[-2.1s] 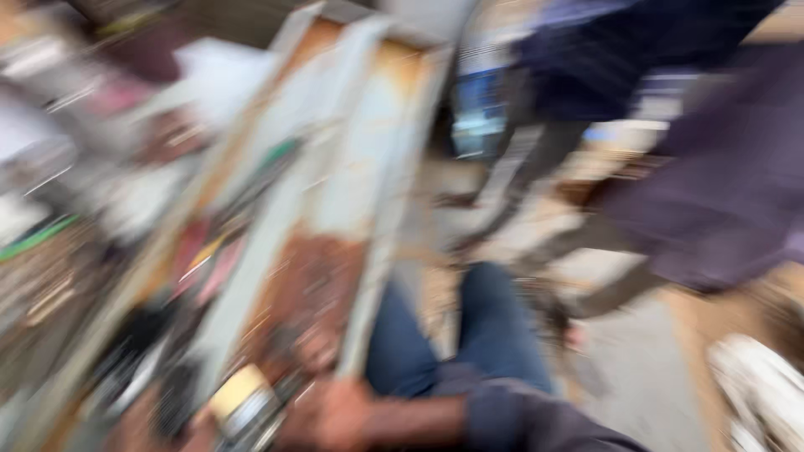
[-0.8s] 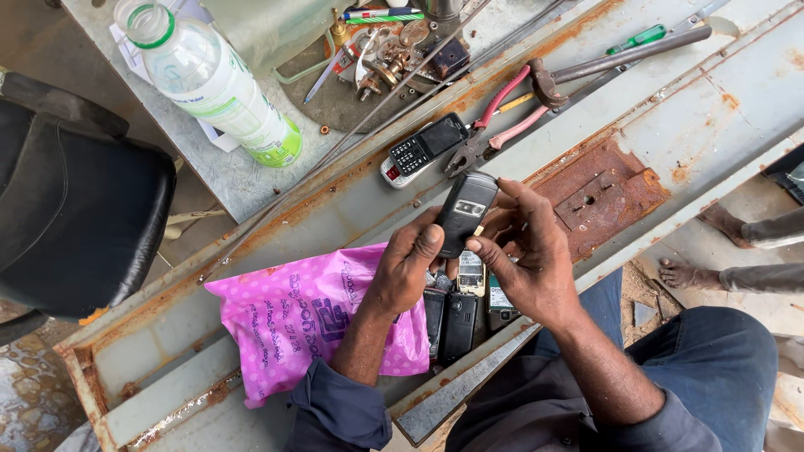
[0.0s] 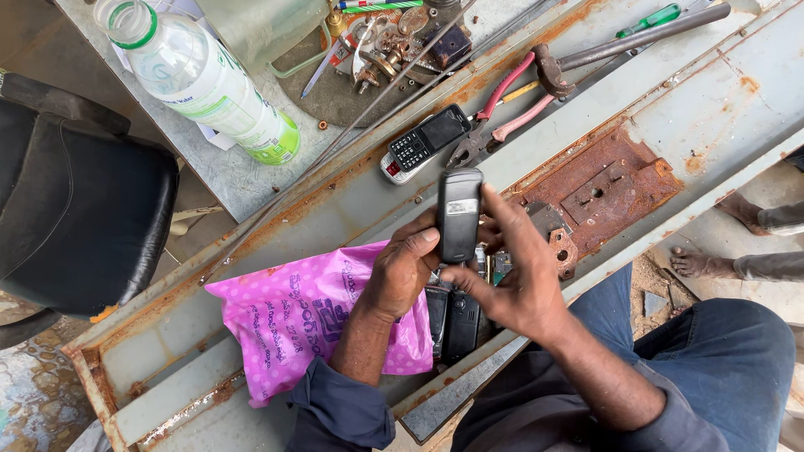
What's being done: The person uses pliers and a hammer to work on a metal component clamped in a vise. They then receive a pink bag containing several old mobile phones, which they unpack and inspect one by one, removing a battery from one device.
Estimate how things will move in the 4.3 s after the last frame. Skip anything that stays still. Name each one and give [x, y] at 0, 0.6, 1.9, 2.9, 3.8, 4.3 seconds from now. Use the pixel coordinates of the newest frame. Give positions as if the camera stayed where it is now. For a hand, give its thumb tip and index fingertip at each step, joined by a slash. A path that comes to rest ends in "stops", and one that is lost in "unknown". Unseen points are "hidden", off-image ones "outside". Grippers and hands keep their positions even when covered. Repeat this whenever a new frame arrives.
black and silver keypad phone: [460, 215] [454, 214] [460, 218] [457, 228] [461, 228] [467, 232]
left hand: [435, 233]/[470, 202] [427, 218]/[435, 196] [437, 222]/[427, 177] [435, 223]/[432, 181] [441, 224]/[438, 181] [448, 231]/[445, 190]
right hand: [445, 276]/[489, 185] [486, 242]/[469, 214] [457, 257]/[480, 202] [505, 228]/[459, 253] [475, 249]/[464, 219] [490, 246]/[468, 225]

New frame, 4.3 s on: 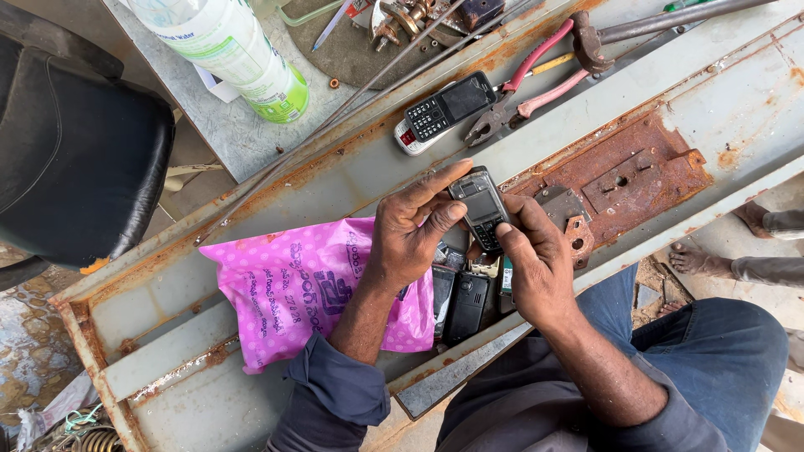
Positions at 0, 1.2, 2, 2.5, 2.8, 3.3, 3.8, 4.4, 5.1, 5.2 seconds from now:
black and silver keypad phone: [482, 211] [393, 148] [389, 154] stops
blue and cream keypad phone: [484, 259] [484, 259] [494, 230] [491, 218] [464, 200] [423, 181] [429, 184] [430, 194] [430, 205] [430, 203]
silver slider phone with green battery: [506, 282] [506, 282] [518, 272] [525, 277] [508, 280] [530, 204] [515, 179] [520, 198] [524, 211] [524, 211]
left hand: [463, 208]/[464, 164] [395, 171]/[373, 145] [495, 242]/[478, 195] [473, 221]/[469, 190] [460, 193]/[461, 161] [390, 165]/[444, 148] [423, 176]/[455, 142] [411, 173]/[449, 174] [389, 173]/[459, 182] [390, 172]/[460, 181]
right hand: [505, 228]/[484, 203] [486, 237]/[488, 197] [522, 276]/[538, 241] [551, 257]/[560, 240] [520, 264]/[522, 236] [563, 228]/[567, 205] [522, 240]/[535, 221] [539, 229]/[550, 222] [564, 234]/[552, 226] [566, 233]/[554, 225]

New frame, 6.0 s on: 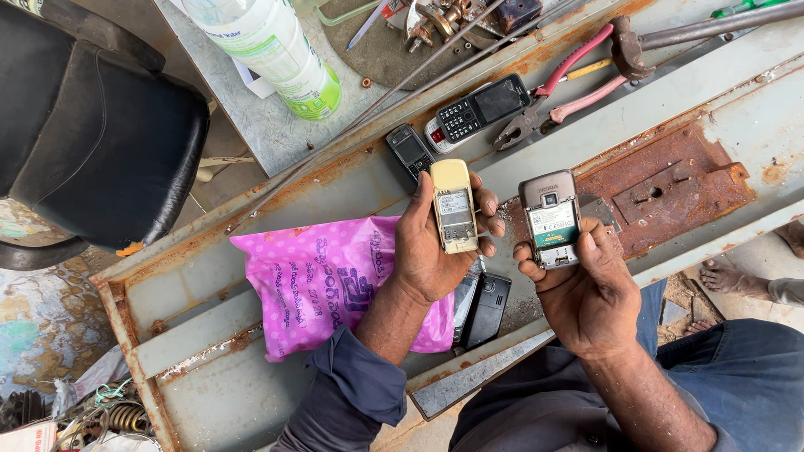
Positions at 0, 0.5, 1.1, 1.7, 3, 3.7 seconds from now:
blue and cream keypad phone: [455, 206] [460, 211] [458, 207] [461, 203] [490, 188] [473, 118]
silver slider phone with green battery: [551, 220] [546, 224] [531, 225] [525, 213] [510, 189] [491, 101]
left hand: [419, 173]/[477, 184] [426, 176]/[487, 188] [422, 176]/[479, 182] [425, 179]/[481, 176] [487, 207]/[482, 152] [425, 171]/[425, 162]
right hand: [594, 237]/[567, 227] [588, 240]/[561, 230] [573, 245]/[537, 219] [557, 254]/[537, 203] [505, 234]/[522, 203] [517, 134]/[516, 96]

